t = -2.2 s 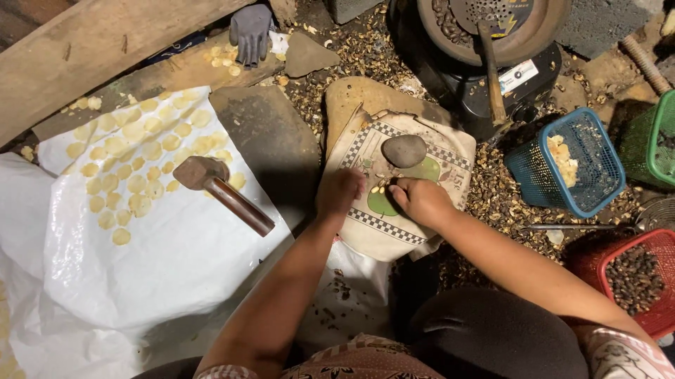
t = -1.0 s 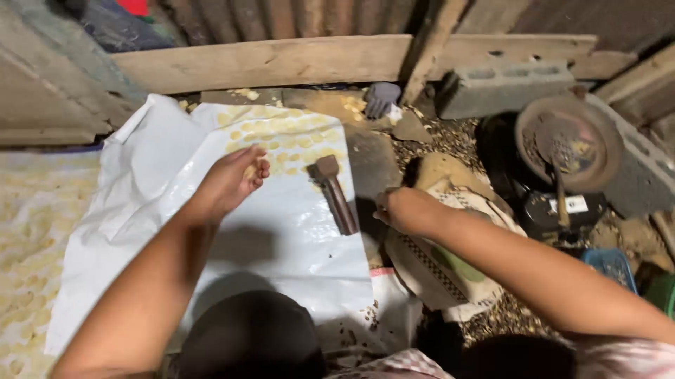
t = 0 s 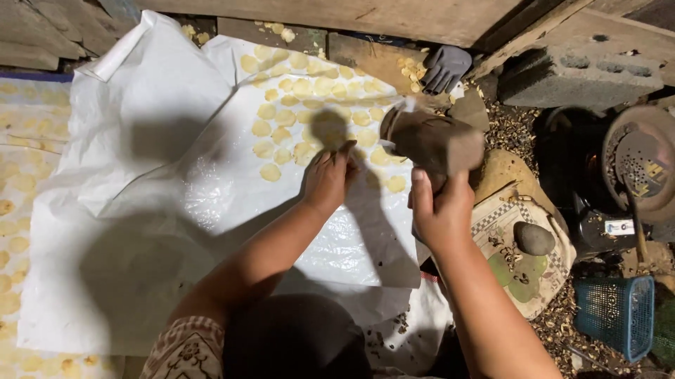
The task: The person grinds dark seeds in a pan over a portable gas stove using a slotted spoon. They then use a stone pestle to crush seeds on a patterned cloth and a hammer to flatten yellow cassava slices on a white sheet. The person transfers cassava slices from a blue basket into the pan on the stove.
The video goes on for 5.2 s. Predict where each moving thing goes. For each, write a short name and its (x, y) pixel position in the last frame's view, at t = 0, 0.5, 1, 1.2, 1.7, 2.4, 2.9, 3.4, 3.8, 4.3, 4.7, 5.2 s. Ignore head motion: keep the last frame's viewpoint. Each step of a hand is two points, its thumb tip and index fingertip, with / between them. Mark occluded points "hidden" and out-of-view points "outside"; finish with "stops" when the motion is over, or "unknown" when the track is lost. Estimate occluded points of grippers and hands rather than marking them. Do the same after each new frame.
hammer with brown handle: (435, 153) (382, 154) (361, 163) (371, 150) (345, 163) (338, 161) (323, 176) (318, 173) (310, 164) (294, 170) (300, 166) (288, 167)
left hand: (351, 169)/(349, 140) (339, 195)/(338, 181) (324, 178)/(323, 173) (331, 171)/(327, 164) (313, 190)/(305, 174) (298, 186)/(302, 179) (281, 181)/(276, 163) (286, 197)/(286, 191) (269, 189)/(280, 175) (252, 180)/(247, 159) (244, 187)/(244, 165) (247, 189)/(249, 168)
right hand: (415, 174)/(433, 180) (371, 171)/(392, 167) (353, 179)/(373, 174) (362, 164)/(383, 162) (341, 182)/(361, 171) (335, 177)/(353, 169) (322, 196)/(341, 184) (313, 191)/(336, 179) (309, 183)/(329, 174) (296, 190)/(315, 178) (296, 184)/(319, 174) (288, 188)/(306, 177)

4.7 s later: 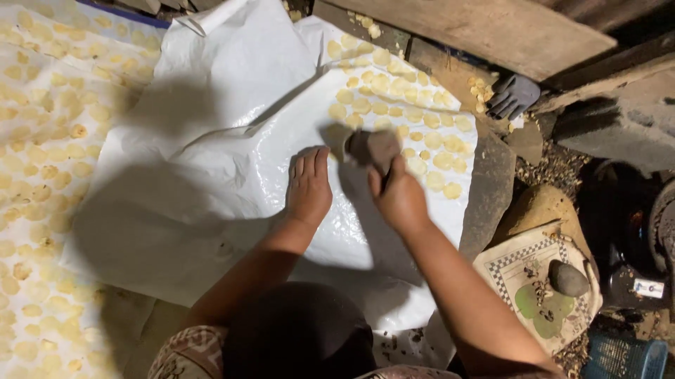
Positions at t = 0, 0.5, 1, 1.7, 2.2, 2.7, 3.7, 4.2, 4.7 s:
hammer with brown handle: (377, 156) (361, 154) (424, 231) (452, 227) stops
left hand: (321, 163)/(329, 142) (322, 165)/(330, 146) (366, 187)/(341, 142) (333, 207)/(333, 162) (494, 370)/(513, 330) (436, 319)/(452, 285) (441, 323)/(460, 288) (427, 311)/(443, 277) (415, 301)/(421, 265)
right hand: (370, 171)/(391, 167) (357, 173)/(374, 168) (420, 251)/(434, 246) outside outside outside outside outside outside

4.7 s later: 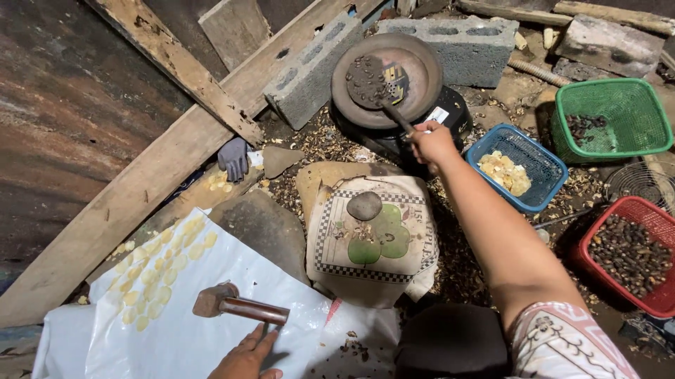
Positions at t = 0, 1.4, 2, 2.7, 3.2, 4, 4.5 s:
slotted spoon with wooden handle: (387, 106) (399, 103) (395, 105) (413, 93) (404, 103) stops
batch of dark roasting seeds: (366, 80) (379, 77) (376, 81) (397, 73) (381, 87) stops
right hand: (413, 137)/(414, 131) (417, 135)/(420, 133) (418, 138)/(417, 137) (441, 127)/(441, 124) (442, 131)/(439, 130) (434, 128)/(432, 127) (436, 131)/(434, 129)

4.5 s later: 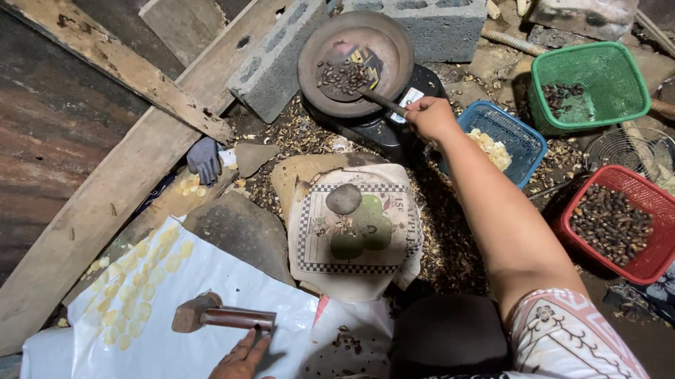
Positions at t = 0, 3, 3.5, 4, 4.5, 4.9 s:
round grey stone pestle: (344, 199) (344, 199) (344, 199) (345, 202) (350, 245) (361, 228)
slotted spoon with wooden handle: (368, 94) (398, 98) stops
handful of seeds with pale kernels: hidden (362, 75) (333, 244) hidden hidden hidden
left hand: (261, 370)/(267, 338) (284, 301)/(285, 268) (320, 241)/(331, 242) (354, 242)/(353, 238) (350, 245)/(346, 236) (347, 243)/(343, 237)
right hand: (409, 116)/(408, 114) (360, 71)/(358, 71) (354, 244)/(343, 237) (355, 212)/(342, 190) (359, 252)/(348, 233) (366, 234)/(365, 215)

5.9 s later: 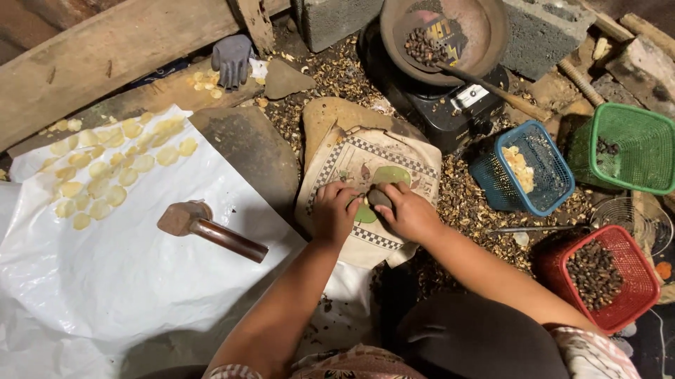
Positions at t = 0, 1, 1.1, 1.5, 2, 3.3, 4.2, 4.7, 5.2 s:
round grey stone pestle: (381, 199) (371, 185) (370, 186) (385, 189) (365, 183) (384, 162) stops
handful of seeds with pale kernels: (362, 197) (346, 196) (346, 198) (363, 206) (363, 206) (363, 206) (363, 206) (328, 195) (341, 213)
left hand: (359, 201)/(356, 192) (349, 198)/(348, 192) (350, 199)/(348, 191) (360, 201)/(355, 194) (338, 201)/(335, 194) (351, 224)/(320, 188) (332, 187)/(332, 187) (329, 187)/(333, 185) (338, 196)/(343, 200)
right hand: (379, 208)/(377, 184) (372, 194)/(374, 174) (373, 195)/(374, 175) (383, 205)/(384, 180) (364, 196)/(365, 172) (387, 188)/(376, 163) (380, 209)/(381, 207) (387, 200)/(383, 192) (378, 219)/(378, 214)

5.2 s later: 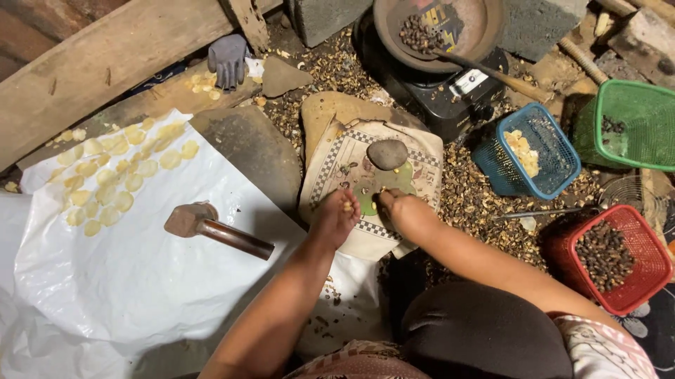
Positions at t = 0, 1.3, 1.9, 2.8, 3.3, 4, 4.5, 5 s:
hammer with brown handle: (213, 230) (213, 230) (206, 225) (229, 151) (211, 168) (219, 175) (205, 167) (201, 181)
handful of seeds with pale kernels: (347, 206) (230, 181) hidden hidden hidden hidden hidden hidden
left hand: (344, 189)/(349, 193) (241, 151)/(255, 152) (143, 217)/(143, 214) (201, 198)/(186, 185) (231, 235)/(215, 219) (165, 235)/(162, 229) (176, 209)/(165, 201) (172, 229)/(144, 215)
right hand: (384, 210)/(385, 205) (370, 165)/(364, 157) (188, 240)/(208, 219) (205, 181)/(229, 191) (195, 186)/(219, 176) (208, 193)/(232, 175) (193, 199)/(202, 191) (192, 207)/(218, 195)

